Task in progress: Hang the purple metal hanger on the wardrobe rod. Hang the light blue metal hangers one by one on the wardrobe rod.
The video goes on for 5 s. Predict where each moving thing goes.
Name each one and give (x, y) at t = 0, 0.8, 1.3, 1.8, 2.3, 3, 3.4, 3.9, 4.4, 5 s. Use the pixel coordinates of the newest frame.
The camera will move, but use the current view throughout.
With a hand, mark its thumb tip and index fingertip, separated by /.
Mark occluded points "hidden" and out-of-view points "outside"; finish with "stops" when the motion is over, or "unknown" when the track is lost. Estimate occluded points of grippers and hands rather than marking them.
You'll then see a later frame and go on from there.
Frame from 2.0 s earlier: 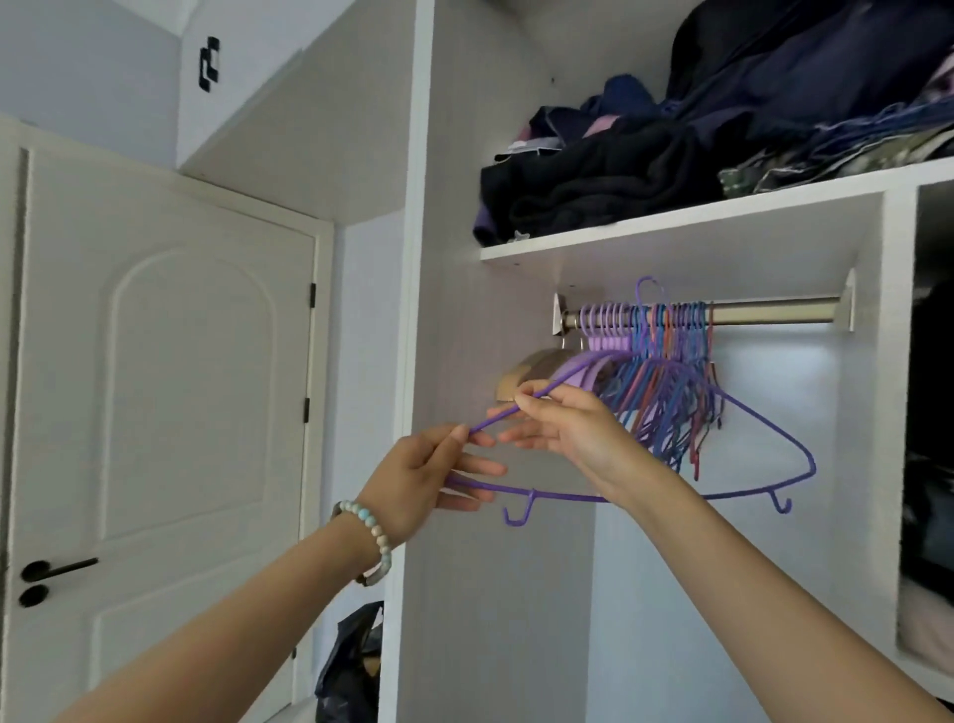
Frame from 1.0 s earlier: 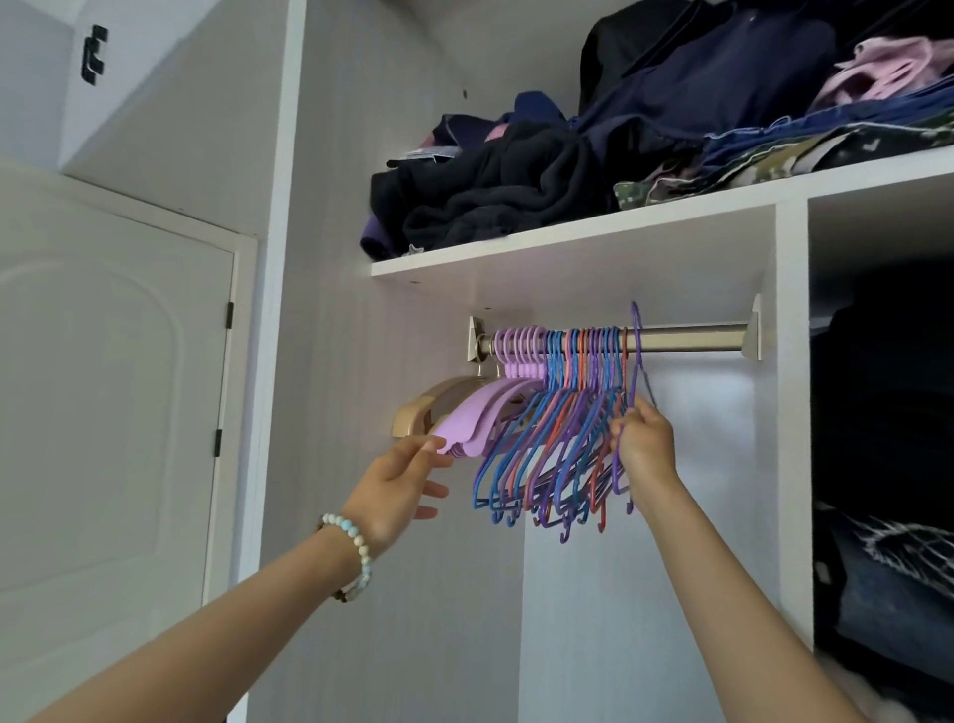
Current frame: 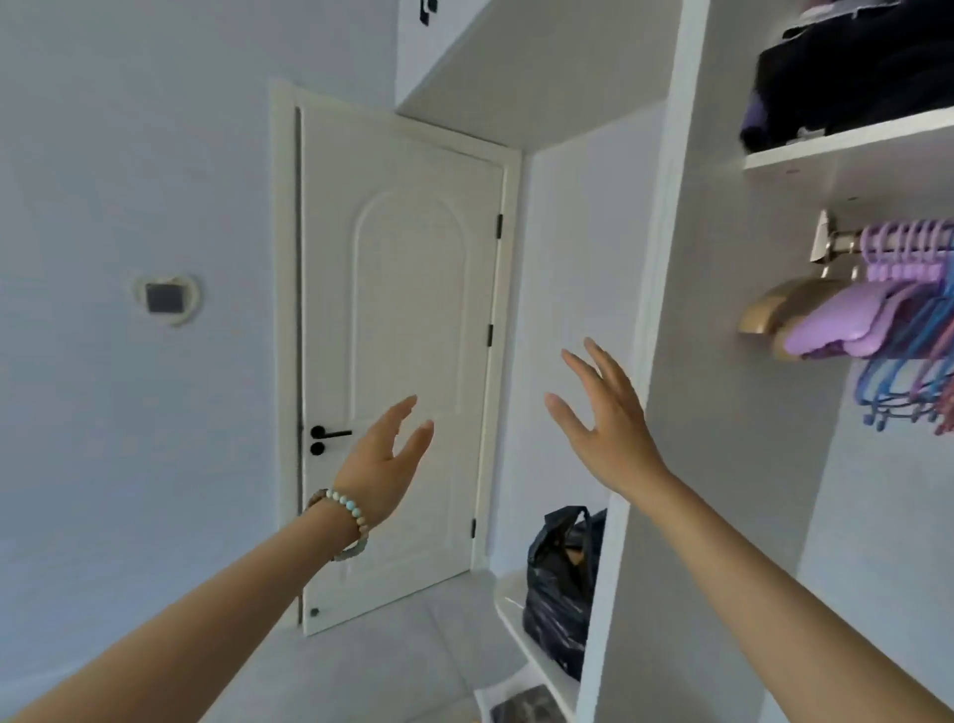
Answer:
light blue metal hanger: hidden outside outside outside outside outside outside (388, 405) outside outside
left hand: (428, 417)/(418, 391) outside outside outside outside outside outside (307, 529)/(313, 488) (827, 489)/(833, 445) outside
right hand: (550, 392)/(561, 348) outside outside outside outside outside outside (413, 520)/(433, 455) outside outside

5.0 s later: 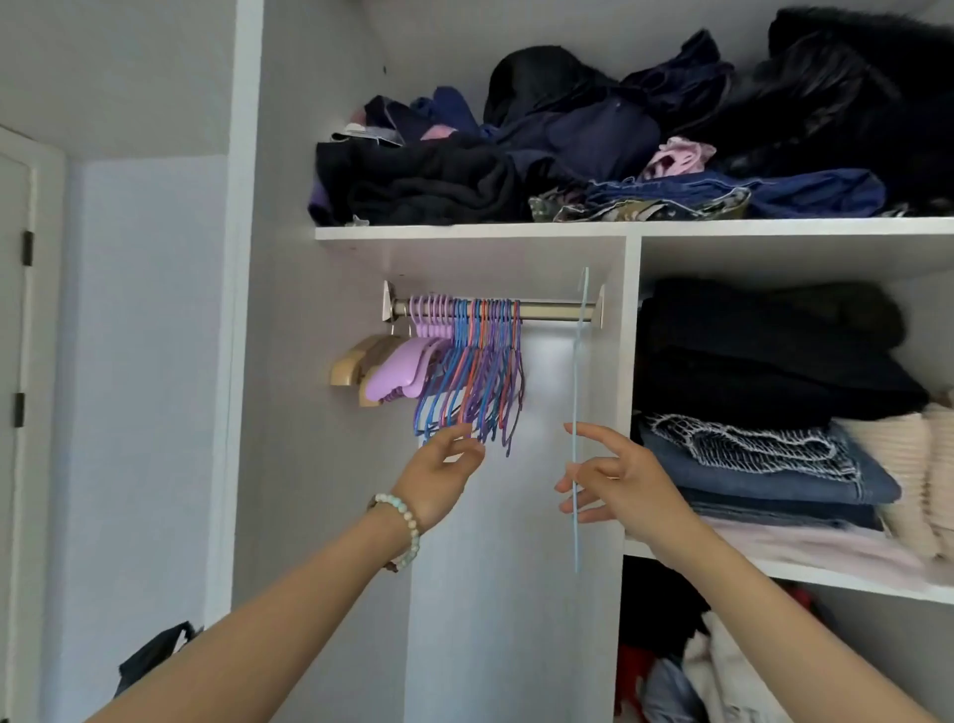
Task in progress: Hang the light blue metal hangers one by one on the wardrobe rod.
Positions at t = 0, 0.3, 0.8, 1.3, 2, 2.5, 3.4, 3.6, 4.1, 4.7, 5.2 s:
light blue metal hanger: (577, 425) (544, 404) (546, 368) (526, 376) hidden hidden hidden hidden hidden hidden (528, 379)
left hand: (479, 448)/(476, 426) (473, 408)/(462, 383) (470, 379)/(460, 356) (446, 385)/(436, 364) outside unknown
right hand: (564, 466)/(557, 425) (537, 417)/(539, 393) (535, 373)/(538, 356) (505, 361)/(511, 346) outside unknown

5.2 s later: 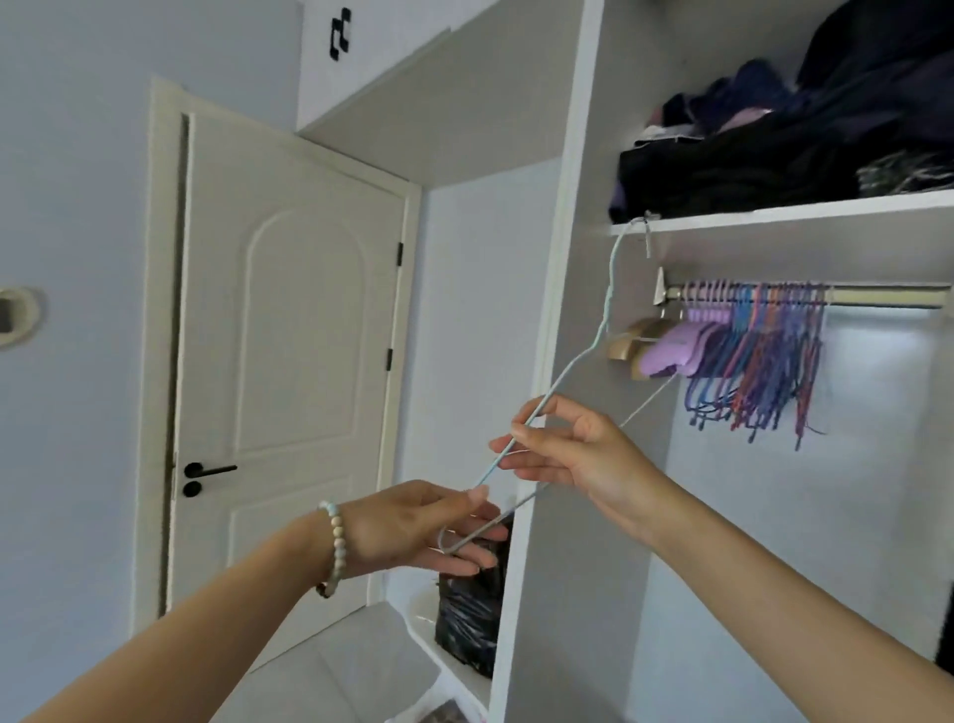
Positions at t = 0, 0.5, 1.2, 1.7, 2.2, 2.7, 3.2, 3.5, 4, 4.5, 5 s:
light blue metal hanger: (581, 405) (781, 397) (827, 362) (822, 363) (824, 372) stops
left hand: (489, 488)/(505, 517) (657, 419)/(669, 434) (767, 390)/(770, 386) (725, 380)/(720, 375) (686, 383)/(676, 376) (376, 478)/(345, 449) outside unknown
right hand: (511, 426)/(516, 425) (696, 374)/(694, 369) (812, 356)/(811, 332) (824, 355)/(805, 351) (778, 352)/(805, 336) (462, 447)/(473, 411) outside outside outside outside outside

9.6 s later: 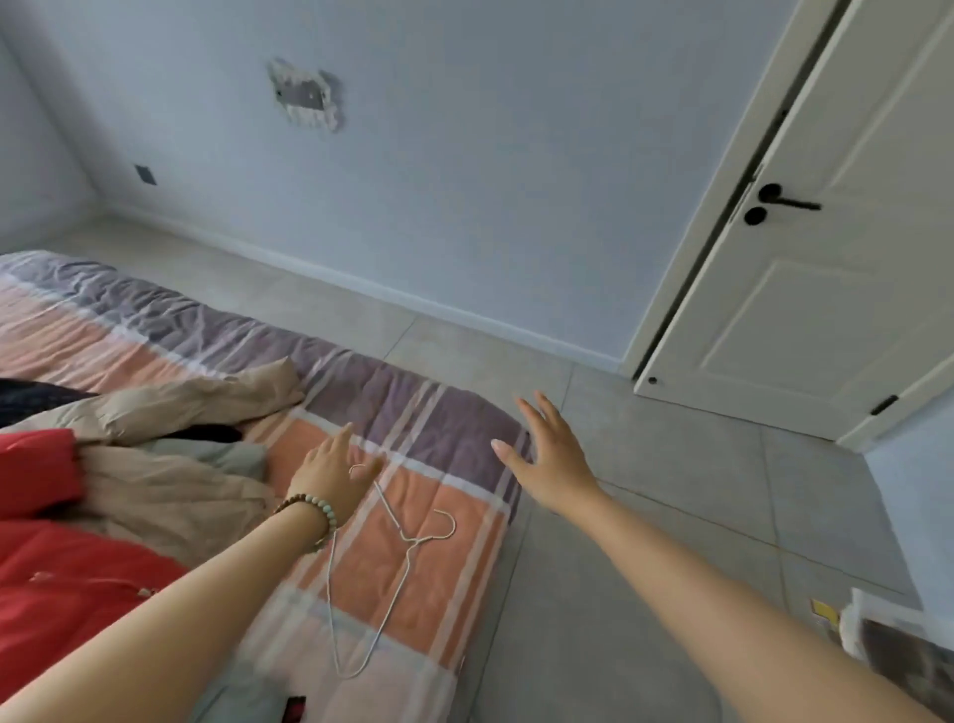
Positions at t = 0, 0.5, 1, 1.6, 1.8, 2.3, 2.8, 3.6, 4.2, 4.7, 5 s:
light blue metal hanger: (367, 566) (367, 566) (367, 566) (451, 404) (576, 296) hidden hidden hidden hidden hidden hidden
left hand: (382, 452)/(349, 423) (334, 598)/(302, 598) (329, 621)/(330, 641) (408, 477)/(410, 462) (512, 375)/(519, 357) unknown
right hand: (492, 438)/(516, 393) (386, 604)/(412, 561) (367, 615)/(383, 607) (452, 477)/(454, 462) (576, 398)/(578, 374) unknown

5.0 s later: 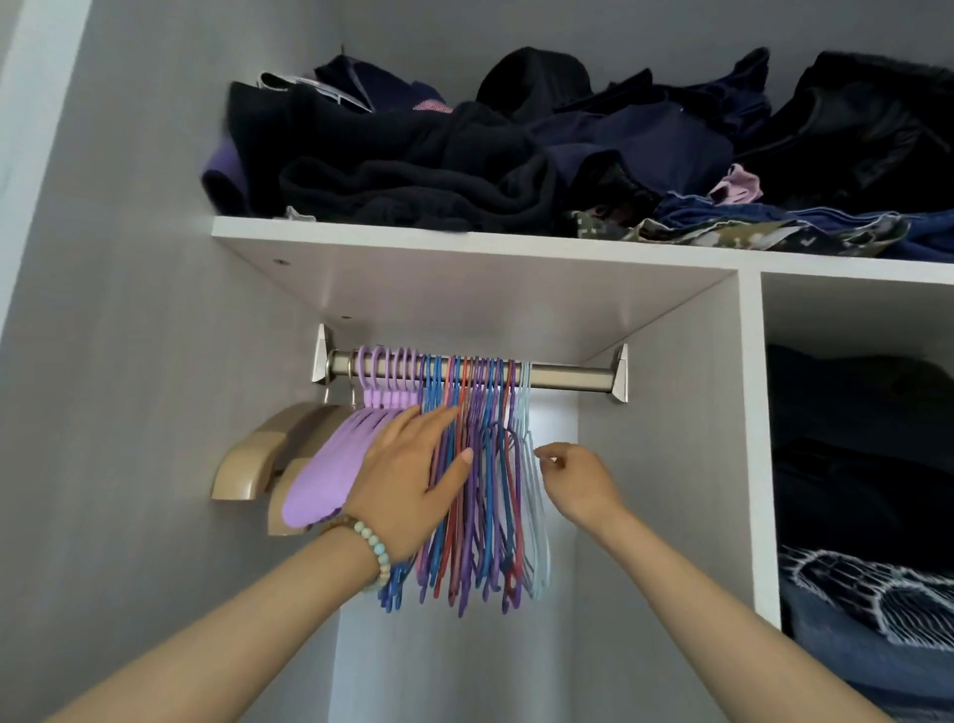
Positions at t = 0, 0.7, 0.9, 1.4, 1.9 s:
left hand: (471, 449)/(460, 396) (415, 444)/(419, 407) (406, 422)/(409, 395) (340, 390)/(328, 358) (426, 450)/(428, 416)
right hand: (545, 454)/(536, 445) (461, 391)/(455, 358) (405, 381)/(393, 348) (343, 376)/(325, 352) (431, 385)/(463, 340)

